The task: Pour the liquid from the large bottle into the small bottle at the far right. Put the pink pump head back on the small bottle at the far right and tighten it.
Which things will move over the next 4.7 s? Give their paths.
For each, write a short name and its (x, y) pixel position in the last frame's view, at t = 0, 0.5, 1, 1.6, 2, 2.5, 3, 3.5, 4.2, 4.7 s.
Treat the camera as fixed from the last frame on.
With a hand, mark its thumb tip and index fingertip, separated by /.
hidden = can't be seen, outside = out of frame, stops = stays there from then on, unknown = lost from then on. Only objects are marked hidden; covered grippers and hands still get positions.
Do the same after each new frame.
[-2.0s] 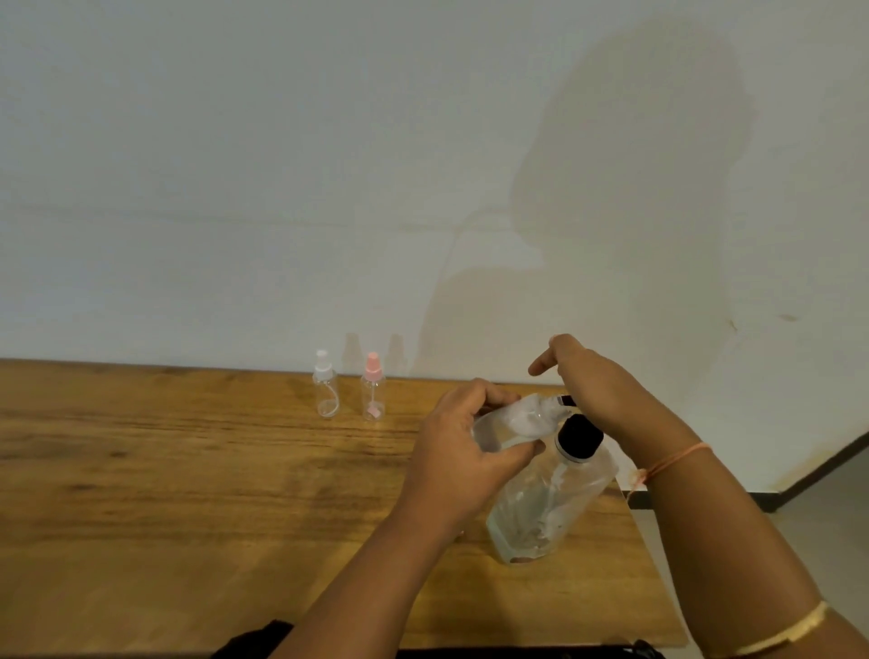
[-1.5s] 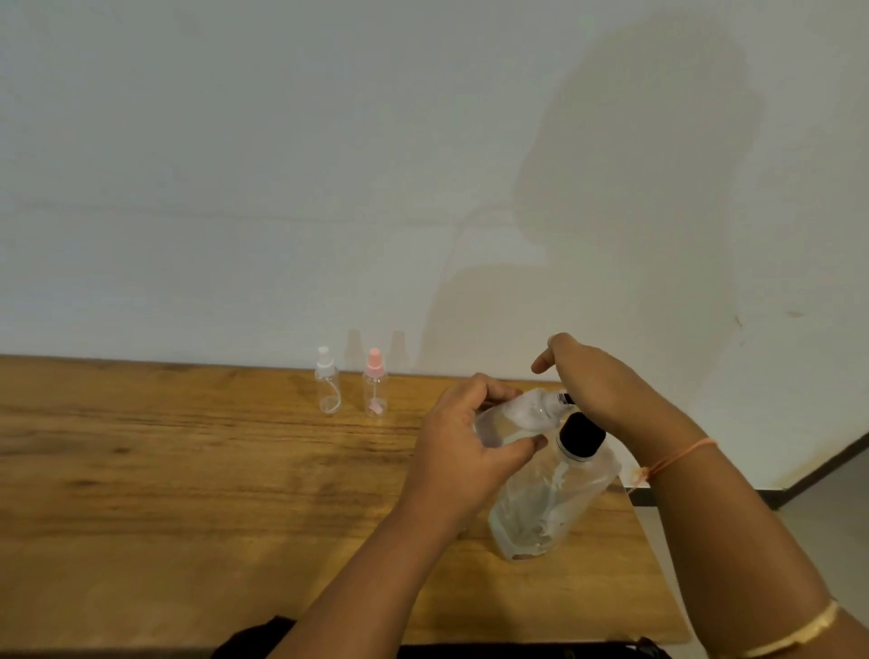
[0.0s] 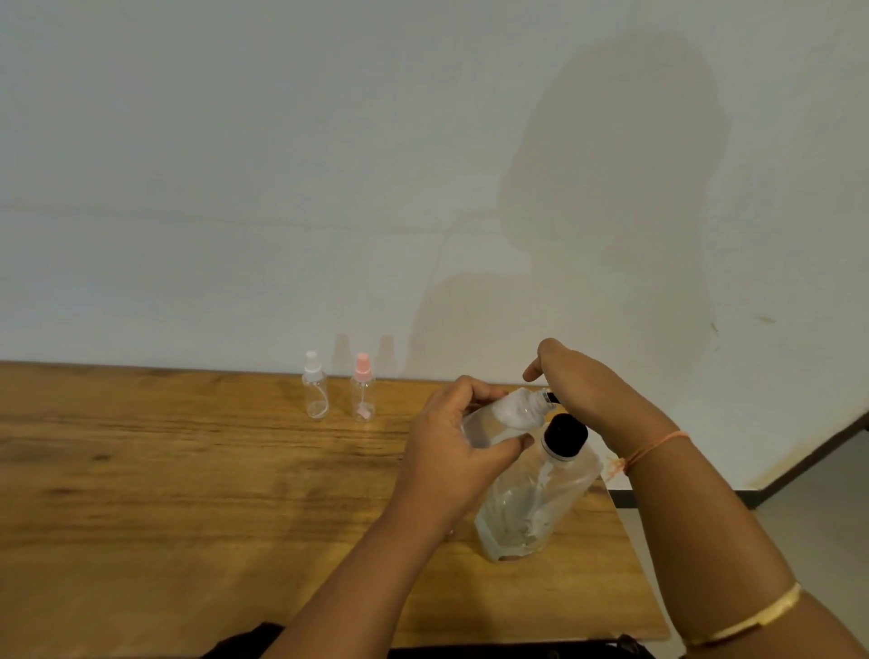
small clear pump bottle: (504, 417) (500, 421) (499, 415) (457, 409) (433, 411) (374, 413) (356, 420) (322, 418) (350, 438) (360, 433)
pink pump head with long spout: hidden hidden (445, 530) (445, 530) (445, 530) (445, 530) (417, 494) (382, 422) (346, 423) (318, 402)
left hand: (535, 437)/(510, 400) (529, 441)/(506, 403) (530, 432)/(505, 397) (488, 418)/(460, 391) (463, 414)/(434, 392) (402, 416)/(372, 391) (381, 432)/(356, 400) (351, 429)/(325, 401) (377, 453)/(357, 418) (387, 444)/(373, 413)
right hand: (547, 356)/(528, 380) (537, 354)/(512, 389) (597, 334)/(558, 359) (513, 484)/(547, 424) (518, 465)/(588, 403) (417, 471)/(414, 462) (402, 510)/(412, 487) (404, 410)/(406, 395) (378, 411)/(381, 398) (362, 404)/(357, 370)

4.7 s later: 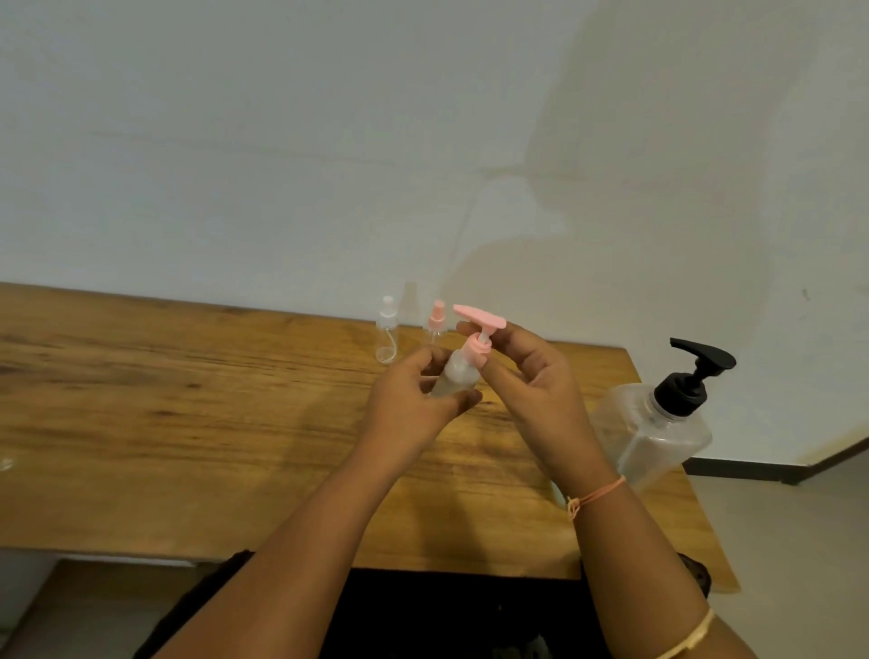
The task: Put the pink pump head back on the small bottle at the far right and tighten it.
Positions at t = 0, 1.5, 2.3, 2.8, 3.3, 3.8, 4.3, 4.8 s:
small clear pump bottle: (456, 376) (471, 376) (473, 377) (475, 375) (479, 378) (483, 388) (481, 381) (465, 375)
pink pump head with long spout: (479, 334) (490, 326) (497, 329) (499, 325) (499, 325) (500, 323) (498, 321) (491, 335)
left hand: (485, 388)/(468, 358) (501, 385)/(477, 355) (501, 389)/(481, 362) (503, 385)/(491, 355) (504, 386)/(506, 360) (499, 396)/(505, 374) (496, 386)/(503, 368) (496, 381)/(488, 352)
right hand: (472, 346)/(465, 313) (472, 342)/(470, 318) (473, 342)/(467, 312) (476, 337)/(475, 316) (481, 334)/(471, 319) (490, 341)/(467, 320) (479, 333)/(472, 323) (460, 362)/(469, 339)

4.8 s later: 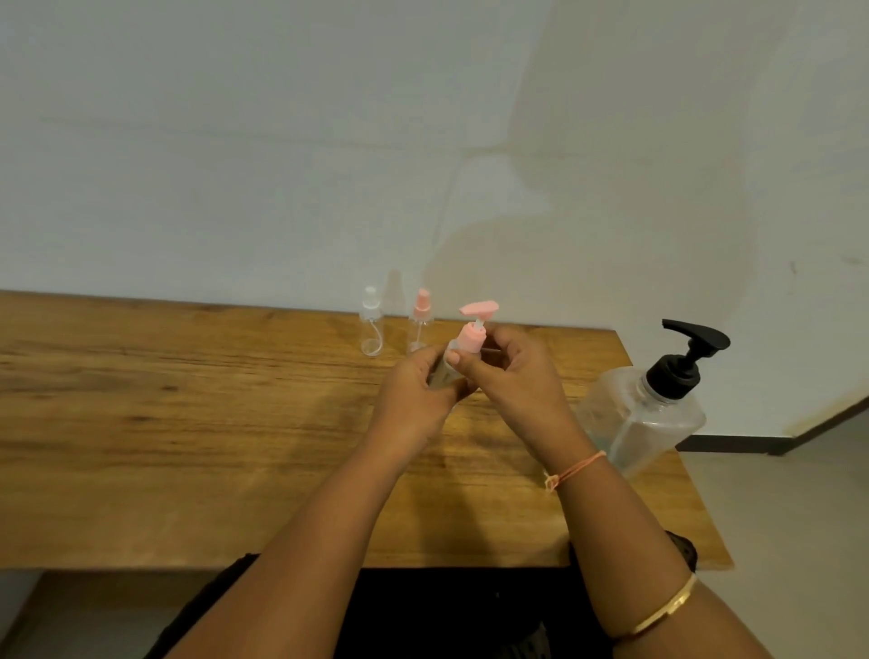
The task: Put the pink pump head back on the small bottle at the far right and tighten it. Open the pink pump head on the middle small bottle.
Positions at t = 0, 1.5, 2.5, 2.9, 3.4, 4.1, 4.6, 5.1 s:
small clear pump bottle: (451, 367) (473, 344) (487, 341) stops
pink pump head with long spout: (477, 325) (484, 311) stops
small clear spray bottle: (418, 334) (418, 334) (418, 334) (438, 348) (482, 409) (493, 372) (488, 373) (480, 369)
pink spray head: (422, 303) (422, 303) (422, 303) (441, 323) (506, 371) (513, 332) (510, 333) (522, 343)
left hand: (484, 371)/(474, 341) (432, 355)/(432, 336) (439, 329)/(411, 305) (448, 347)/(433, 333) (495, 396)/(483, 382) (519, 369)/(498, 349) (509, 367)/(492, 351) (499, 379)/(478, 347)
right hand: (446, 353)/(455, 329) (467, 325)/(488, 315) (494, 356)/(493, 337) (487, 352)/(485, 335) (461, 378)/(496, 364) (486, 343)/(480, 320) (478, 345)/(524, 292) (487, 342)/(518, 289)

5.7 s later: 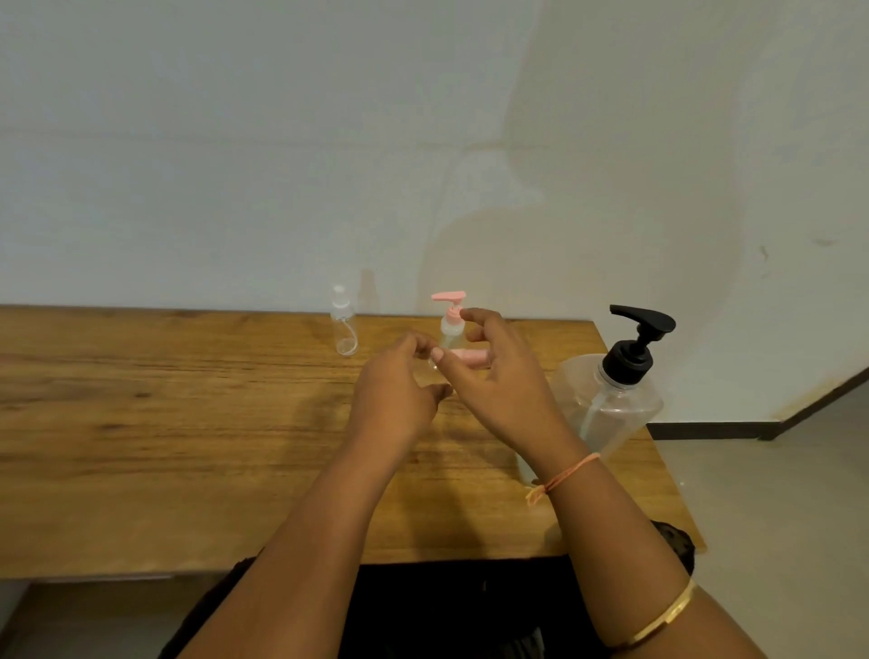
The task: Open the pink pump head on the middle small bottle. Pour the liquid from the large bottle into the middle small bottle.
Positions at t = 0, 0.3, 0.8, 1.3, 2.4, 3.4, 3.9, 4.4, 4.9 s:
large clear bottle with black pump: (606, 404) (606, 404) (606, 404) (606, 404) (606, 404) (588, 421) stops
small clear spray bottle: (428, 370) (428, 365) (365, 350) (379, 353) (483, 365) (564, 340) stops
pink spray head: (471, 357) (481, 354) (512, 361) (470, 454) (500, 478) stops
left hand: (453, 376)/(440, 343) (444, 377)/(433, 344) (382, 356)/(357, 333) (396, 359)/(370, 337) (516, 376)/(490, 348) (605, 352)/(579, 296) (604, 354)/(581, 298) (607, 353)/(568, 300) (604, 356)/(577, 301)
right hand: (436, 346)/(453, 310) (452, 338)/(460, 346) (487, 345)/(488, 343) (474, 445)/(472, 447) (558, 382)/(544, 367) (648, 298)/(642, 303) (634, 293)/(619, 300) (633, 294)/(614, 301) (643, 292)/(600, 310)

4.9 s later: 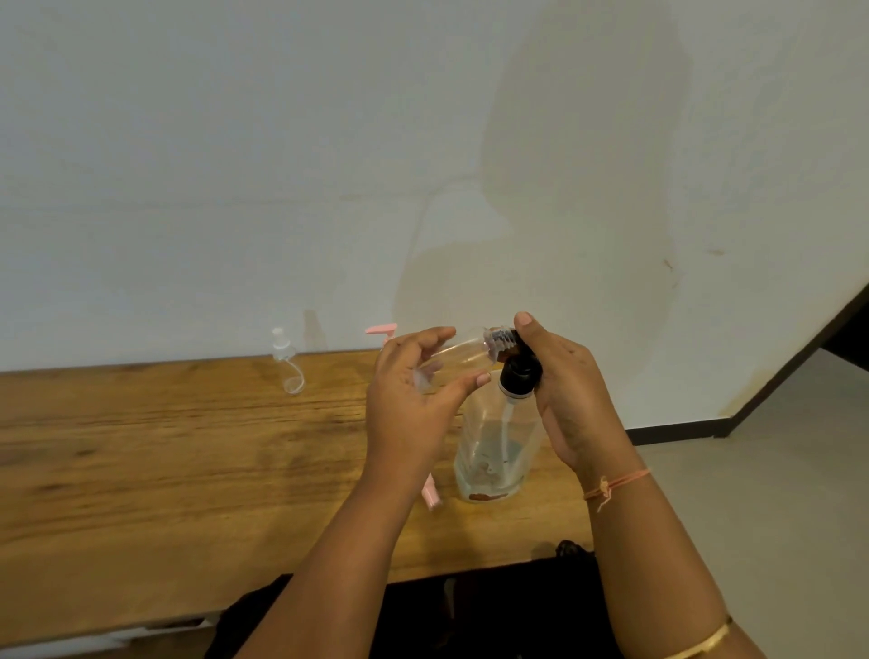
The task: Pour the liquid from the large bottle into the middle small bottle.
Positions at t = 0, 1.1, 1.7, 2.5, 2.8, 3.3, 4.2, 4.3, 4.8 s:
right hand: (518, 312)/(486, 331) (521, 312)/(483, 347) (523, 312)/(484, 340) (521, 311)/(483, 338) (520, 318)/(491, 355) (524, 316)/(492, 355) (521, 316)/(485, 340) (522, 315)/(491, 333) (522, 316)/(487, 329)

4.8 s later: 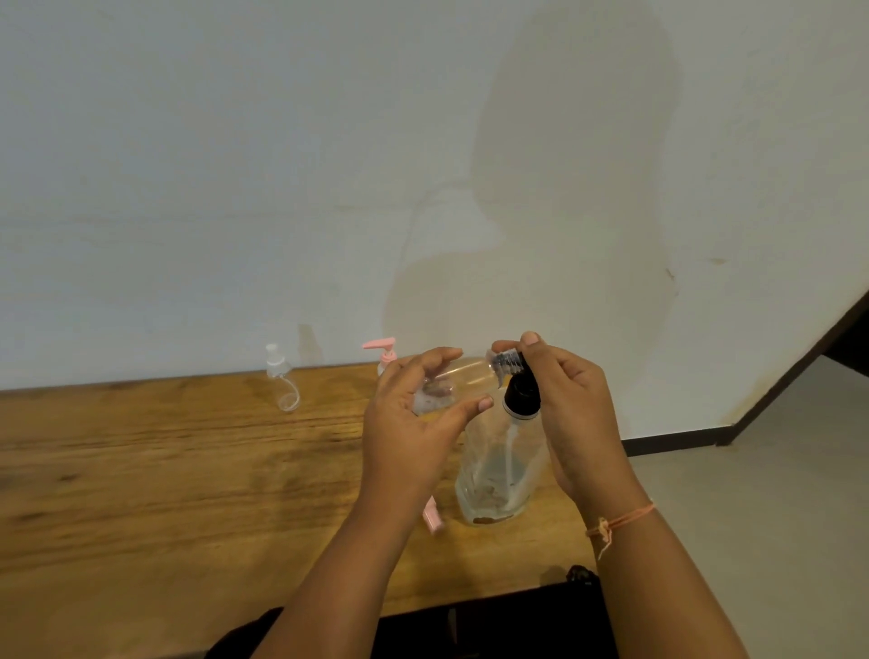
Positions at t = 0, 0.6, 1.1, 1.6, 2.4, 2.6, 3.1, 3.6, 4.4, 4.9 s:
right hand: (528, 332)/(491, 345) (531, 335)/(495, 344) (523, 335)/(487, 346) (524, 342)/(492, 353) (531, 371)/(521, 356) (532, 370)/(518, 340) (540, 377)/(522, 345) (539, 379)/(522, 363) (538, 369)/(525, 354) (542, 369)/(527, 356)

